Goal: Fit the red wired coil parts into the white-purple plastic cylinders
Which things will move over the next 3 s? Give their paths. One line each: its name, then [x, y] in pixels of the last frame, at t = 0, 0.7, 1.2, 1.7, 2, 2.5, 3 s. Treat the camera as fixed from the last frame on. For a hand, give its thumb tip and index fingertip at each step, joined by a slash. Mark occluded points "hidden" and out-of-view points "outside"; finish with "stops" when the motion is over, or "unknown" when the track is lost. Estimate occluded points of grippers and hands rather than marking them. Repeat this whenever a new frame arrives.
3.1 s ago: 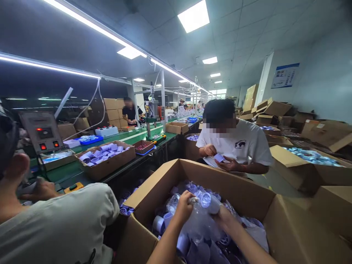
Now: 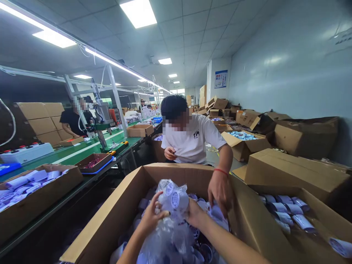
bunch of clear plastic bags: [168, 236] [166, 233] [151, 216] [152, 226] [155, 225] [160, 216] [172, 238]
bagged white-purple plastic cylinders: hidden hidden hidden hidden [178, 189] [191, 196] [182, 197]
left hand: [167, 211]/[163, 195] [164, 209]/[170, 207] [140, 202]/[141, 203] [140, 209]/[142, 210] [148, 205]/[148, 212] [152, 201]/[147, 209] [168, 209]/[169, 196]

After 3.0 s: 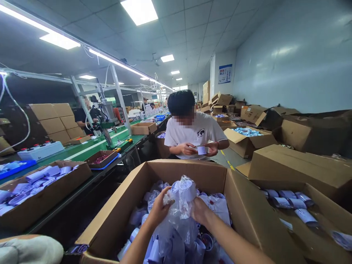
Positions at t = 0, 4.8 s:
bunch of clear plastic bags: [175, 227] [177, 221]
left hand: [171, 201]/[172, 190] [172, 195]/[171, 201]
right hand: [183, 195]/[183, 201] [200, 188]/[197, 189]

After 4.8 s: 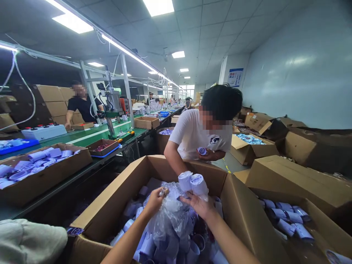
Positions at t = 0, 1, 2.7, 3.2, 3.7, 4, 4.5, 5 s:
bunch of clear plastic bags: [172, 216] [169, 222] hidden hidden [148, 182] [148, 189] [171, 214] [172, 221]
bagged white-purple plastic cylinders: [193, 183] [180, 200] hidden hidden hidden hidden hidden hidden
small clear plastic bag: hidden hidden hidden hidden hidden hidden [192, 185] [200, 193]
right hand: [198, 188]/[195, 189] [178, 200]/[177, 199] [187, 198]/[184, 197] [149, 210]/[147, 212] unknown

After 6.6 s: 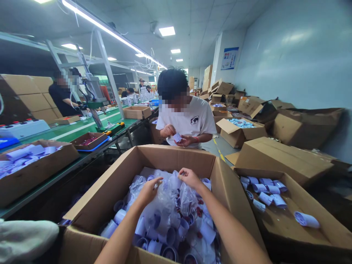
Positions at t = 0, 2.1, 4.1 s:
bunch of clear plastic bags: [164, 202] outside outside
left hand: [157, 187]/[164, 180] outside outside
right hand: [176, 176]/[179, 177] outside outside

